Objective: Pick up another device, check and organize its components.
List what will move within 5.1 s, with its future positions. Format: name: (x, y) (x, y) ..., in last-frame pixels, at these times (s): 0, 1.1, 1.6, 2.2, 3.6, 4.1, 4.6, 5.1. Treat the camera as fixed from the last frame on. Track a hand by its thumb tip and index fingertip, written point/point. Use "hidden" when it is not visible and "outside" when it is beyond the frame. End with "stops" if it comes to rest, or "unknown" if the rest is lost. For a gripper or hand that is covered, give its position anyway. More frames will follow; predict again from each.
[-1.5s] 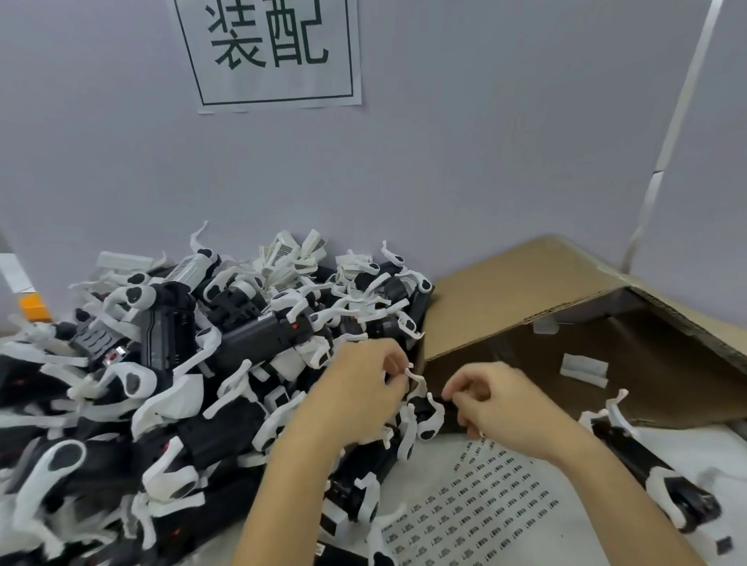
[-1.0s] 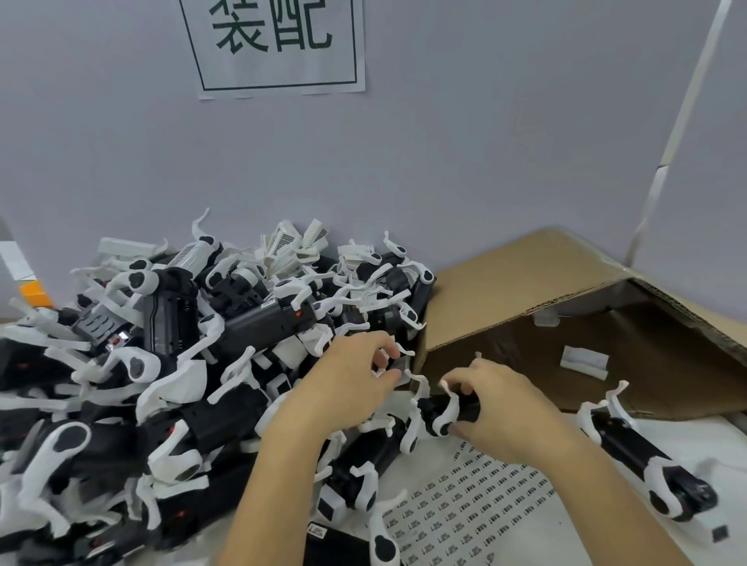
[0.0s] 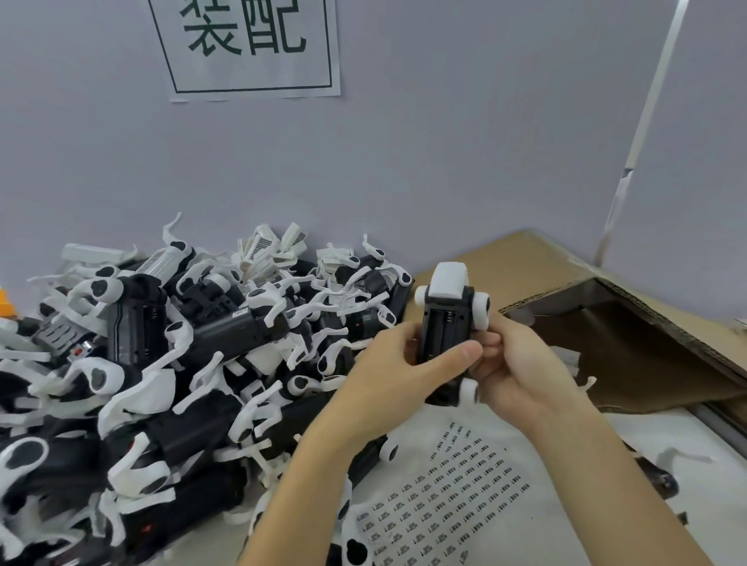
black and white toy robot dog: (447, 335) (398, 304) (402, 313) (451, 335) (380, 320) (371, 322) (364, 328) (365, 327)
left hand: (469, 339)/(467, 339) (392, 295)/(402, 290) (403, 318)/(409, 304) (446, 354)/(455, 320) (364, 301)/(393, 301) (357, 304)/(379, 302) (357, 303)/(387, 308) (359, 306)/(369, 308)
right hand: (473, 301)/(456, 312) (371, 342)/(403, 351) (398, 330)/(419, 323) (423, 301)/(448, 308) (367, 355)/(400, 311) (378, 384)/(389, 306) (384, 355)/(367, 318) (381, 364)/(360, 323)

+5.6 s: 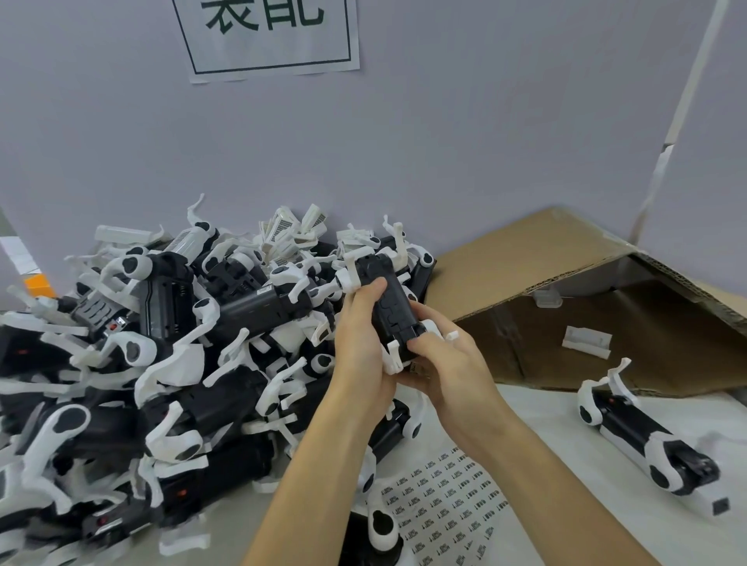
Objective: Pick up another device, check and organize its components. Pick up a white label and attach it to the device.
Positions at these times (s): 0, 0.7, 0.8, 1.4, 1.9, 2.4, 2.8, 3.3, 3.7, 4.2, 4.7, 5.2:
black and white toy robot dog: (390, 303) (390, 303) (389, 303) (387, 305) (376, 294) (373, 277) (372, 282) (376, 277) (387, 292) (416, 296) (427, 290) (434, 286)
white cover with barcode label: hidden hidden hidden hidden hidden hidden hidden (405, 350) (496, 281) (471, 293) (431, 301) (435, 294)
left hand: (383, 284)/(393, 286) (385, 282)/(396, 283) (382, 282)/(394, 283) (376, 279)/(393, 284) (380, 269)/(386, 274) (377, 262)/(366, 260) (375, 266)/(367, 265) (387, 257)/(393, 269) (410, 278)/(415, 294) (406, 294)/(435, 279) (429, 271)/(439, 267) (426, 267)/(438, 265)
right hand: (406, 340)/(383, 305) (409, 340)/(387, 303) (412, 348)/(386, 303) (421, 371)/(385, 304) (450, 356)/(428, 356) (429, 378)/(404, 364) (426, 372)/(401, 367) (411, 354)/(404, 346) (514, 267)/(491, 270) (484, 259)/(465, 258) (435, 268)/(453, 268) (448, 271)/(421, 270)

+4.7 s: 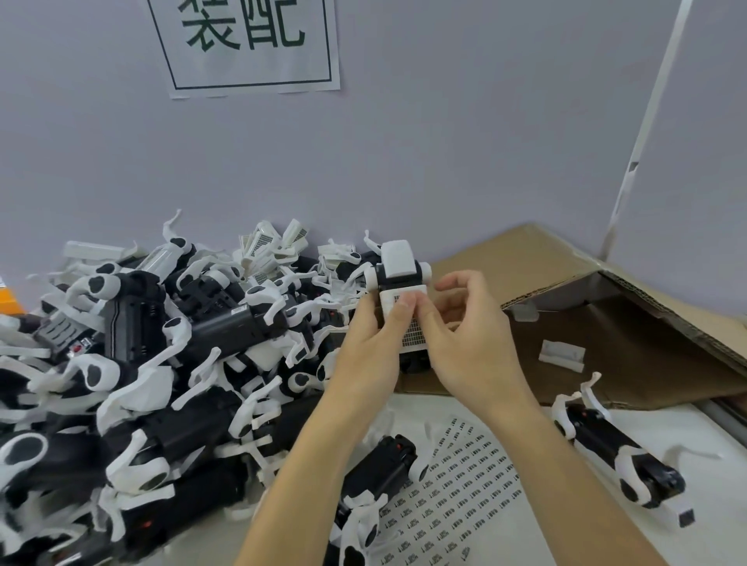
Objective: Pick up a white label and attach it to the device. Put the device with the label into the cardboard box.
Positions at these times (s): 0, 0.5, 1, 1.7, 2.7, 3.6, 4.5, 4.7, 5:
black and white toy robot dog: (404, 307) (410, 304) (410, 314) (414, 313) (416, 305) (624, 249) hidden hidden hidden
white cover with barcode label: (406, 319) (410, 313) (410, 322) (414, 316) (423, 315) hidden hidden hidden hidden
left hand: (405, 289)/(415, 284) (401, 286)/(414, 283) (396, 290)/(415, 297) (407, 320)/(425, 299) (397, 292)/(437, 295) (327, 297)/(353, 272) (367, 357)/(371, 347) stops
right hand: (410, 287)/(428, 287) (422, 290)/(397, 288) (412, 285)/(390, 304) (418, 315)/(399, 302) (394, 317)/(400, 317) (500, 257)/(489, 261) (399, 306)/(393, 300) (388, 320)/(388, 308) (364, 338)/(367, 297)

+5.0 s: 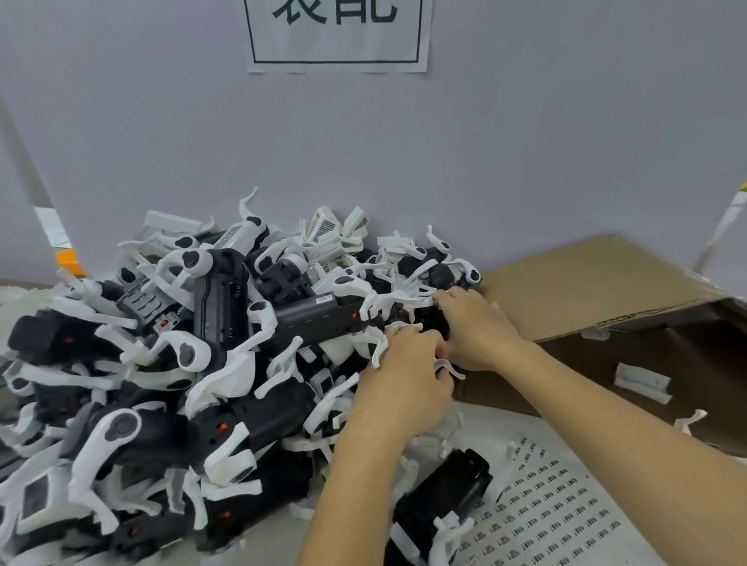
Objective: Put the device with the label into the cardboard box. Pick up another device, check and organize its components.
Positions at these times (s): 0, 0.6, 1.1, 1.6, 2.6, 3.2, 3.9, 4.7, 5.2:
black and white toy robot dog: (427, 317) (440, 309) (442, 315) (479, 257) (487, 301) (472, 301) (553, 319) (498, 298) (552, 316)
left hand: (443, 358)/(442, 350) (435, 341)/(427, 318) (441, 347)/(419, 305) (432, 347)/(414, 314) (487, 304)/(497, 306) (480, 310)/(482, 294) (524, 364)/(556, 328) (489, 326)/(503, 301) (520, 348)/(549, 301)
right hand: (428, 340)/(432, 296) (449, 336)/(448, 309) (455, 328)/(446, 297) (491, 272)/(491, 254) (468, 344)/(475, 312) (456, 350)/(476, 287) (513, 297)/(549, 295) (501, 298)/(533, 250) (526, 290)/(545, 299)

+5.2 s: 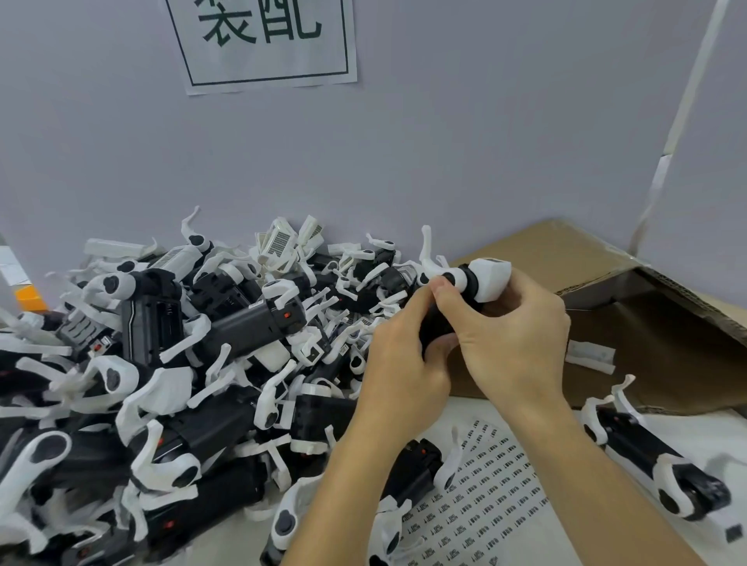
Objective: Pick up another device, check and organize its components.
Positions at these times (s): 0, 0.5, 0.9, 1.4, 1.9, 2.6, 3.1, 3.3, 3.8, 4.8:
black and white toy robot dog: (458, 300) (424, 289) (366, 311) (374, 302) (375, 305) (377, 305) (378, 301) (377, 301) (380, 301) (381, 327)
left hand: (445, 334)/(465, 287) (418, 315)/(429, 286) (357, 282)/(377, 285) (351, 295)/(393, 279) (354, 294)/(396, 286) (352, 295)/(396, 286) (353, 292)/(399, 291) (353, 292)/(397, 287) (355, 291)/(401, 292) (389, 301)/(373, 320)
right hand: (438, 278)/(456, 285) (419, 290)/(461, 244) (457, 331)/(433, 314) (403, 335)/(388, 291) (396, 346)/(372, 304) (394, 351)/(373, 304) (395, 345)/(373, 303) (394, 344)/(374, 300) (399, 345)/(376, 305) (454, 310)/(434, 302)

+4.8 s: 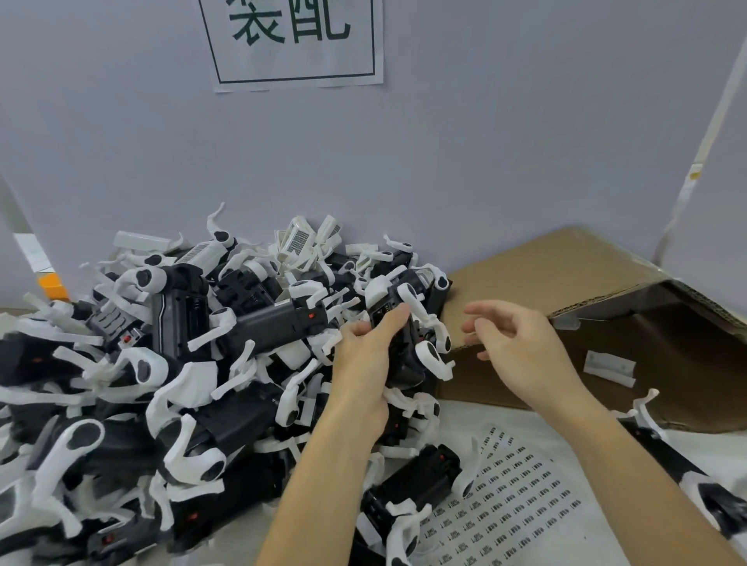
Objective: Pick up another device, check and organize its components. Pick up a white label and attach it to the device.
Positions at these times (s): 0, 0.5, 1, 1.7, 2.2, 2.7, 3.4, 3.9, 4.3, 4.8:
black and white toy robot dog: (402, 330) (399, 358) (395, 362) (397, 347) (439, 333) (432, 303) (444, 303) (450, 307) (443, 308) (432, 315)
white cover with barcode label: hidden hidden hidden (443, 260) (504, 285) (493, 283) (448, 308) (451, 318) (444, 316) (431, 315)
left hand: (413, 305)/(392, 323) (407, 326)/(388, 341) (404, 331)/(384, 344) (421, 316)/(392, 331) (452, 318)/(420, 308) (439, 302)/(420, 263) (446, 294)/(441, 269) (440, 286)/(439, 253) (421, 282)/(428, 254) (422, 300)/(423, 255)
right hand: (475, 316)/(456, 307) (410, 298)/(403, 300) (411, 318)/(409, 305) (457, 237)/(438, 240) (519, 269)/(505, 252) (478, 281)/(486, 282) (422, 306)/(451, 302) (456, 287)/(428, 305) (463, 281)/(425, 310) (435, 292)/(412, 315)

